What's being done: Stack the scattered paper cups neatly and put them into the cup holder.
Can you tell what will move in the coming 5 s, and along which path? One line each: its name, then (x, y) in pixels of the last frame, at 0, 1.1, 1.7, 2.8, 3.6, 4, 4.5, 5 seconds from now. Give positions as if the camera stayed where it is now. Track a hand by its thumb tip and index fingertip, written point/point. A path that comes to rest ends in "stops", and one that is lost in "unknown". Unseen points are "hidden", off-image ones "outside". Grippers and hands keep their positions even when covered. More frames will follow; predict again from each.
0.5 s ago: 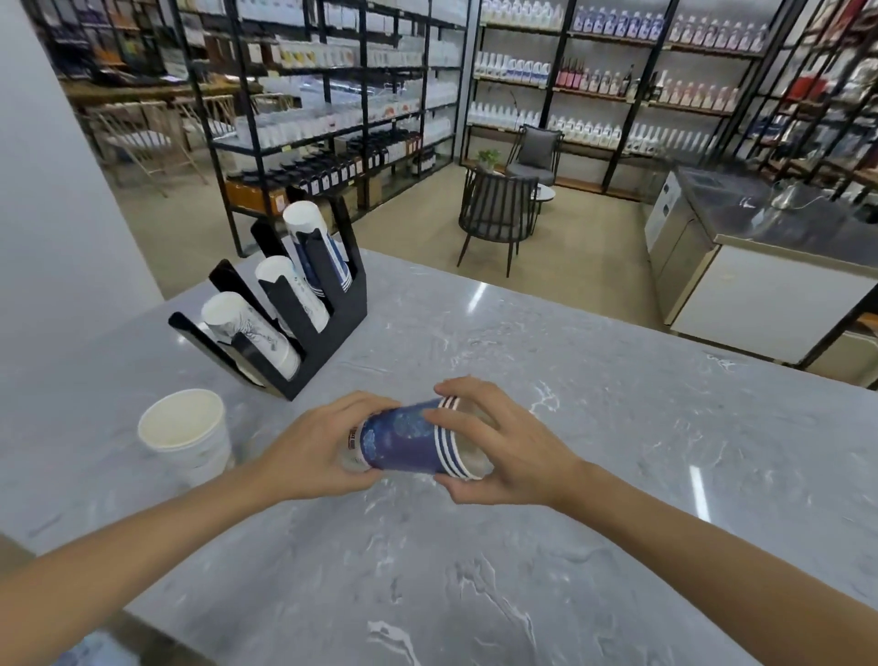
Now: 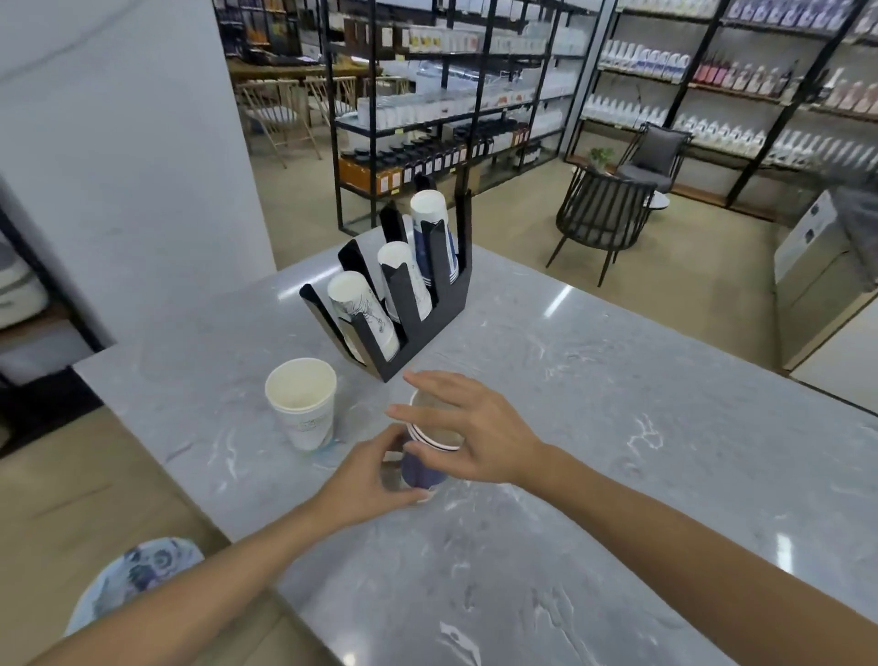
stack of blue paper cups: (427, 453) (427, 426) stops
white printed paper cup stack: (305, 405) (302, 405) (310, 405) (367, 241) (379, 213) (381, 219) (384, 248) (389, 261)
left hand: (434, 491)/(423, 444) (285, 414)/(300, 383) (262, 391)/(289, 372) (321, 202)/(345, 171) (355, 170)/(391, 199) (345, 173)/(394, 208) (365, 217)/(388, 209) (370, 231)/(390, 234)
right hand: (410, 442)/(396, 407) (341, 411)/(339, 348) (272, 436)/(345, 380) (332, 279)/(384, 250) (350, 207)/(369, 153) (361, 219)/(384, 171) (374, 254)/(400, 213) (379, 253)/(411, 230)

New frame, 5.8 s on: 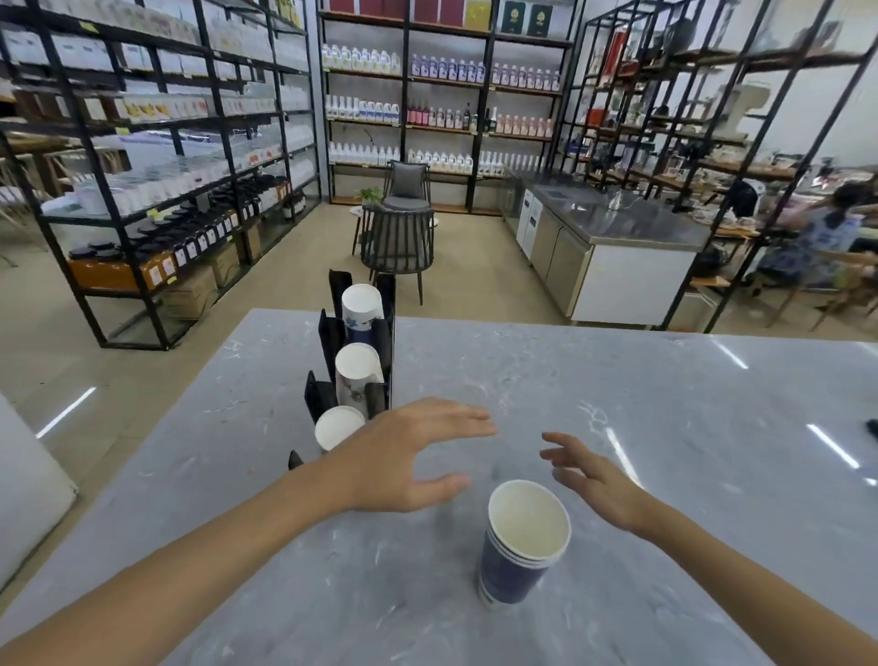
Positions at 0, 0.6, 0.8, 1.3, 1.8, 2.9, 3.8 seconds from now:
stack of blue paper cups: (520, 547) (523, 546) (513, 529) (453, 393) (414, 282) (353, 234) (353, 297)
left hand: (469, 476)/(495, 423) (504, 536)/(519, 527) (491, 508)/(507, 494) (425, 366)/(436, 335) (356, 275)/(362, 235) (306, 256)/(336, 255) (347, 290)/(361, 280)
right hand: (552, 470)/(540, 442) (496, 611)/(511, 538) (489, 593)/(505, 526) (454, 460)/(471, 401) (458, 329)/(480, 280) (350, 201)/(371, 161) (345, 302)/(359, 272)

